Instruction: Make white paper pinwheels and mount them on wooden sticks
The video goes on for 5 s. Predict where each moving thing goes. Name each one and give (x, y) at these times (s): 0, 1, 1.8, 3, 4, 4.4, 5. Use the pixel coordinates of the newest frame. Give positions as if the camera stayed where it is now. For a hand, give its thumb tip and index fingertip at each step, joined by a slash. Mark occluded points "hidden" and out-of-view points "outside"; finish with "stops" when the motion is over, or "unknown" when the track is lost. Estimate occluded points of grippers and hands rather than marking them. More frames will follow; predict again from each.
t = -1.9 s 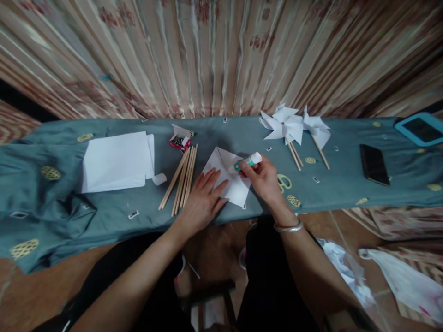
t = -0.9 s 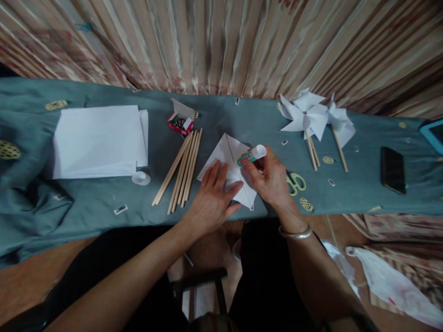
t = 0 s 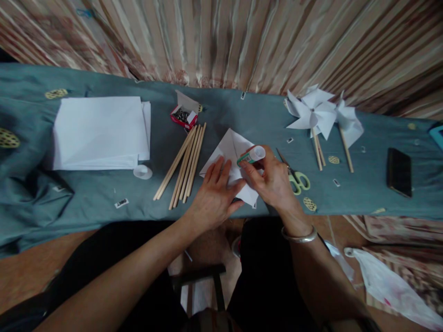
green and white glue stick: (251, 156) (257, 155) (258, 151) (211, 175) (193, 169) (159, 163) (159, 162)
white glue stick cap: (143, 172) (143, 172) (143, 172) (176, 177) (167, 180) (141, 176) (141, 178)
left hand: (240, 205)/(245, 182) (239, 204)/(245, 183) (234, 195)/(238, 176) (182, 180)/(183, 169) (178, 182)/(178, 170) (152, 175)/(147, 167) (239, 200)/(242, 192)
right hand: (241, 163)/(247, 157) (247, 162)/(251, 157) (263, 149)/(258, 150) (214, 183)/(215, 169) (211, 180)/(210, 165) (266, 176)/(259, 170) (265, 191)/(249, 182)

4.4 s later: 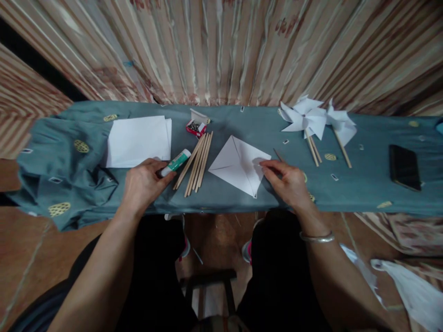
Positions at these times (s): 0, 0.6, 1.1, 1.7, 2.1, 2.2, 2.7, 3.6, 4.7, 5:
left hand: (172, 171)/(169, 165) (241, 190)/(244, 184) (240, 181)/(240, 182) (239, 177)/(241, 175) (238, 177)/(240, 177) (238, 176)/(239, 176) (238, 175)/(239, 176) (237, 176)/(239, 176) (236, 178)/(240, 173) (232, 177)/(239, 171)
right hand: (262, 169)/(257, 165) (264, 182)/(250, 176) (255, 182)/(250, 175) (246, 172)/(245, 173) (246, 170)/(245, 173) (246, 170)/(245, 172) (245, 170)/(245, 172) (246, 171)/(235, 163) (259, 155)/(257, 145) (261, 156)/(259, 149)

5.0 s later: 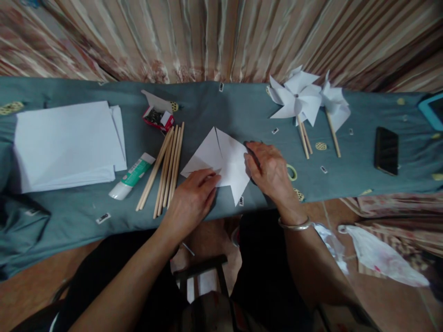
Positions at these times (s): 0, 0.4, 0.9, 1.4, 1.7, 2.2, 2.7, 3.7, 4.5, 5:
white pinwheel paper with diagonal slits: (223, 162) (225, 170) (231, 174) (230, 172) (234, 176) (235, 177) (235, 177) (231, 174) stops
left hand: (213, 187)/(221, 178) (206, 187)/(220, 177) (234, 203)/(234, 199) (231, 203)/(231, 200) (231, 207)/(231, 205) (230, 210)/(229, 208) (233, 210)/(237, 200) stops
right hand: (246, 156)/(244, 144) (255, 169)/(255, 158) (261, 178)/(259, 170) (266, 189)/(253, 176) (262, 201)/(254, 190) (252, 199)/(249, 195) (245, 187)/(242, 190) (243, 185)/(240, 188) (241, 185)/(232, 181) (239, 192)/(227, 179)

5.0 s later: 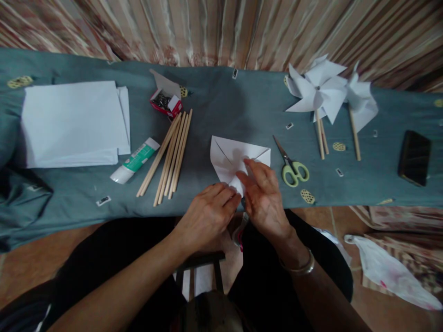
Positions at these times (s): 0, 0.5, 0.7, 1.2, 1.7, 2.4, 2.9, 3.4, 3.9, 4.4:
white pinwheel paper with diagonal slits: (237, 166) (237, 166) (237, 166) (239, 168) (242, 174) (239, 175) (240, 176) (235, 177) (232, 172) (232, 170)
left hand: (237, 206)/(240, 199) (236, 205)/(237, 202) (236, 205)/(237, 202) (238, 203)/(238, 199) (218, 192)/(225, 186) (243, 211)/(246, 206) (221, 204)/(223, 201) (217, 205)/(221, 203) (226, 209)/(232, 201) (230, 205)/(230, 201)
right hand: (244, 187)/(233, 172) (242, 193)/(231, 172) (261, 182)/(247, 162) (260, 156)/(254, 139) (270, 165)/(268, 153) (277, 181)/(272, 168) (254, 213)/(250, 192) (251, 206)/(246, 203) (241, 199)/(236, 195) (240, 195)/(239, 196)

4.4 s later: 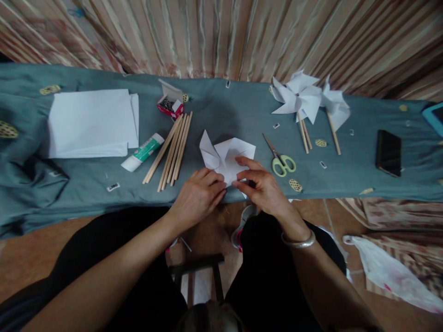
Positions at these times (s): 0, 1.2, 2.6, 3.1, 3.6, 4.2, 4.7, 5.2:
left hand: (225, 191)/(225, 188) (221, 189)/(224, 184) (219, 188)/(223, 186) (219, 188)/(222, 185) (220, 189)/(221, 187) (220, 189)/(222, 185) (218, 187)/(222, 184) (210, 170)/(217, 166)
right hand: (234, 183)/(233, 184) (228, 174)/(231, 176) (228, 173)/(221, 169) (228, 179)/(216, 164) (227, 184)/(216, 162) (249, 157)/(244, 140) (253, 151)/(248, 140) (259, 169)/(257, 162)

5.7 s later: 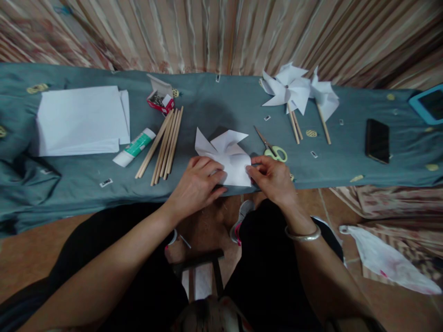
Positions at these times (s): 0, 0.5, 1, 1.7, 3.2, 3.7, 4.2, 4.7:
left hand: (225, 188)/(225, 178) (222, 182)/(222, 180) (221, 183)/(221, 180) (219, 182)/(225, 176) (221, 179)/(226, 177) (221, 179)/(224, 178) (219, 179)/(224, 178) (195, 168)/(206, 164)
right hand: (247, 167)/(247, 164) (257, 166)/(249, 159) (235, 168)/(233, 166) (230, 166)/(231, 167) (230, 165)/(227, 166) (230, 170)/(218, 162) stops

